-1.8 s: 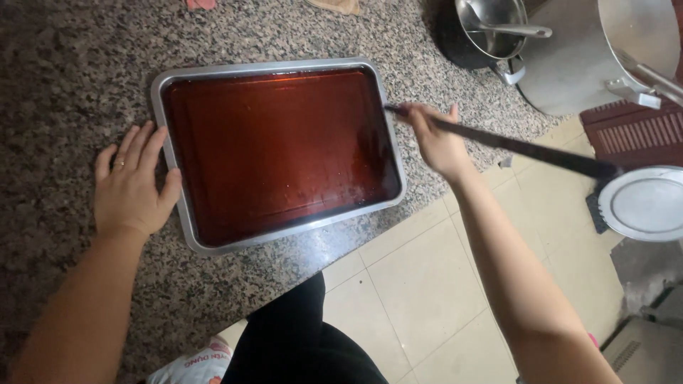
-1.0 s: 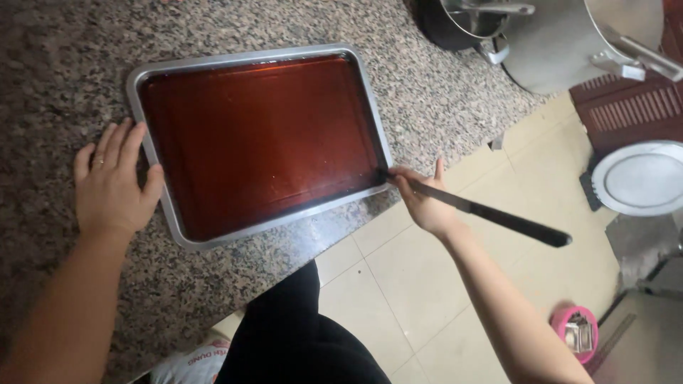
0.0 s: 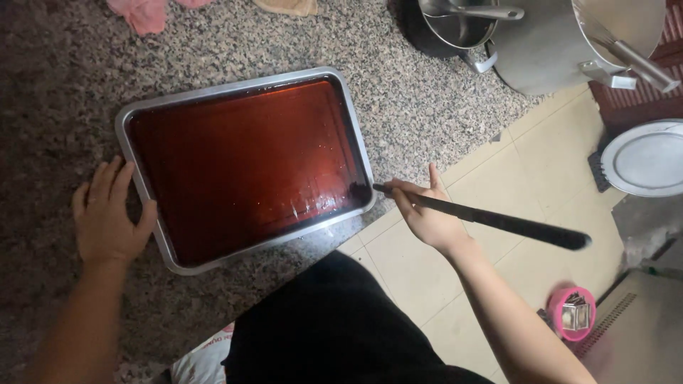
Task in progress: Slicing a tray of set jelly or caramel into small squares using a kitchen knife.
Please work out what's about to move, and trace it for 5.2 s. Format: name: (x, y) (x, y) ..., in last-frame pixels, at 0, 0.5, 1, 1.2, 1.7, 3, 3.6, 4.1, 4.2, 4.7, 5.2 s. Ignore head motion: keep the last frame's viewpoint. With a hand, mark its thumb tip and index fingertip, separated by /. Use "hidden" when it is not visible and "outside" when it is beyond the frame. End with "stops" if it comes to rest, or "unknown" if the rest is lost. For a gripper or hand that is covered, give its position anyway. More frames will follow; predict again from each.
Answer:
metal tray of red jelly: (246, 169) (251, 161) (237, 136) (270, 121) (313, 109) (303, 110) (291, 77) stops
long black-handled knife: (480, 217) (491, 214) (490, 202) (483, 210) (445, 195) (331, 43) (325, 65) (361, 153) (372, 176) (418, 175) (317, 34)
left hand: (150, 200)/(130, 163) (144, 167)/(133, 153) (170, 202)/(120, 183) (254, 202)/(242, 200) (253, 155)/(238, 101) (257, 183)/(240, 107) (276, 206)/(258, 132) (291, 193)/(259, 122) (290, 193)/(258, 119) (275, 173)/(244, 109) (277, 173)/(244, 106)
right hand: (396, 194)/(386, 187) (411, 164)/(402, 155) (415, 152)/(406, 143) (409, 146)/(400, 135) (374, 135)/(366, 124) (265, 19)/(259, 16) (256, 40)/(251, 37) (289, 128)/(280, 121) (299, 150)/(288, 143) (326, 161)/(312, 157) (249, 15)/(244, 7)

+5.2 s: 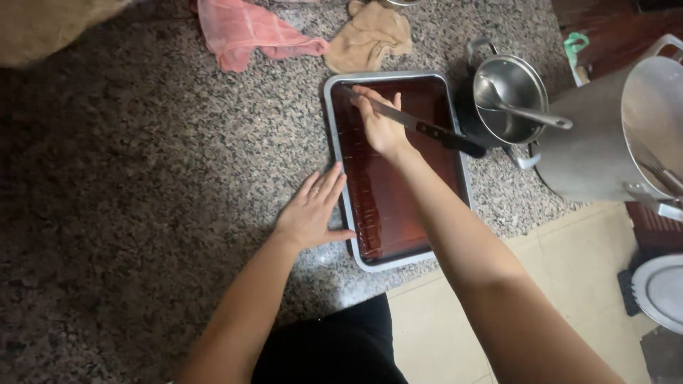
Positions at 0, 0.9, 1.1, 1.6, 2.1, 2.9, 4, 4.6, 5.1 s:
long black-handled knife: (414, 124) (453, 240) (467, 286) (473, 291) (453, 180) (428, 142) (490, 278) (427, 118) (422, 138)
right hand: (361, 98)/(355, 89) (385, 213)/(374, 205) (395, 252)/(381, 245) (393, 263)/(382, 250) (384, 140)/(375, 128) (368, 126)/(359, 119) (406, 248)/(390, 238) (374, 93)/(366, 85) (375, 120)/(366, 116)

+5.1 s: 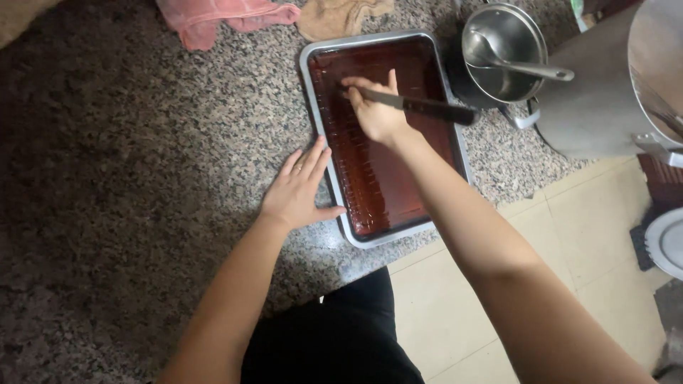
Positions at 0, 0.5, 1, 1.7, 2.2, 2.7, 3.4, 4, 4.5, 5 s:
long black-handled knife: (407, 103) (457, 231) (488, 194) (400, 69) (435, 161) (479, 253) (424, 76) (420, 90) (477, 227) (499, 159)
right hand: (353, 88)/(344, 84) (387, 199)/(377, 187) (396, 193)/(388, 197) (347, 57)/(341, 50) (374, 137)/(366, 127) (404, 227)/(392, 216) (362, 55)/(353, 46) (362, 80)/(353, 75) (407, 199)/(397, 201) (406, 148)/(395, 148)

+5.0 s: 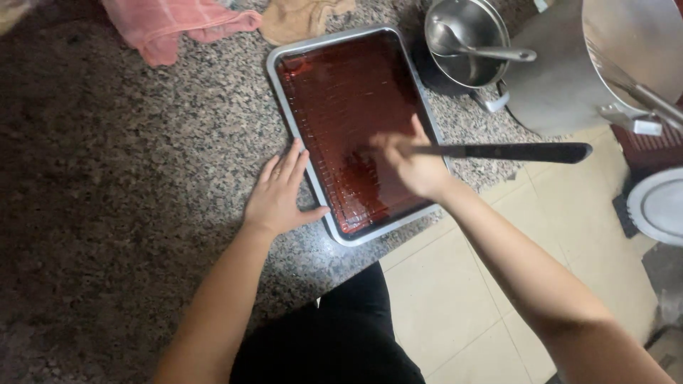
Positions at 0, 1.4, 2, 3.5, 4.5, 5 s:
long black-handled knife: (478, 151) (480, 213) (464, 114) (494, 191) (412, 112) (446, 192)
right hand: (387, 150)/(376, 151) (404, 197)/(390, 195) (378, 101)/(367, 93) (414, 203)/(403, 205) (351, 101)/(342, 96) (381, 168)/(371, 157)

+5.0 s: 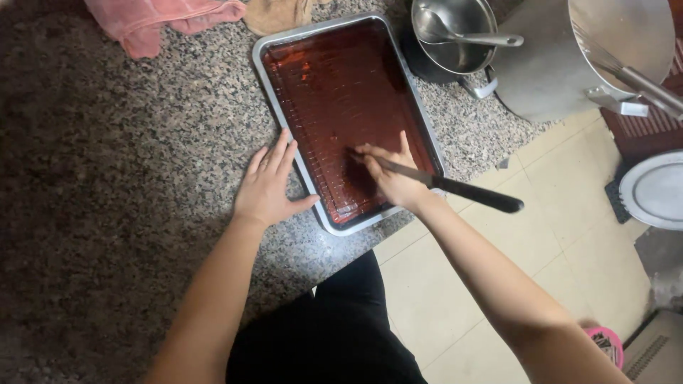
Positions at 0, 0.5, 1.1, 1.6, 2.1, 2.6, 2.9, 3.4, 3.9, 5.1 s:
long black-handled knife: (435, 181) (467, 224) (423, 61) (396, 41) (454, 155) (492, 151) (433, 72) (406, 31) (459, 160) (443, 124)
left hand: (315, 199)/(290, 141) (316, 197)/(288, 137) (313, 200)/(286, 140) (311, 204)/(287, 143) (310, 195)/(283, 136) (311, 193)/(282, 133) (311, 197)/(283, 136) (310, 198)/(286, 138) (309, 192)/(285, 133) (289, 169)/(288, 131)
right hand: (369, 159)/(359, 147) (392, 210)/(379, 201) (345, 40)/(334, 33) (330, 45)/(321, 44) (382, 146)/(371, 140) (401, 150)/(383, 149) (355, 57)/(345, 53) (337, 37)/(330, 37) (389, 153)/(379, 153) (382, 80)/(374, 65)

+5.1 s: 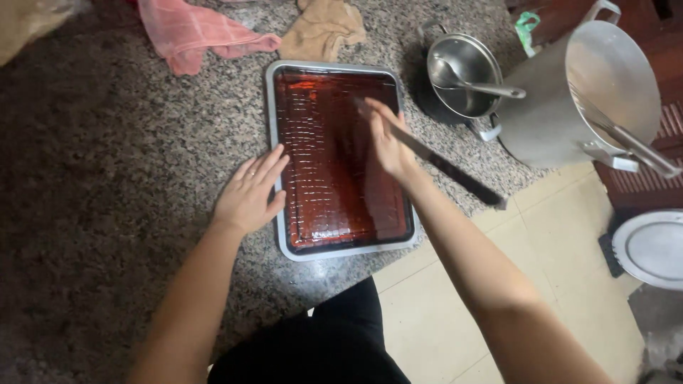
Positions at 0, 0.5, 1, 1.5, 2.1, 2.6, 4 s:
long black-handled knife: (430, 156) (393, 94) (412, 160) (453, 223) (409, 85) (418, 133) (415, 81)
right hand: (374, 113)/(367, 100) (344, 77)/(338, 71) (357, 148)/(348, 143) (375, 221)/(366, 224) (354, 76)/(349, 74) (359, 122)/(350, 120) (357, 78)/(352, 74)

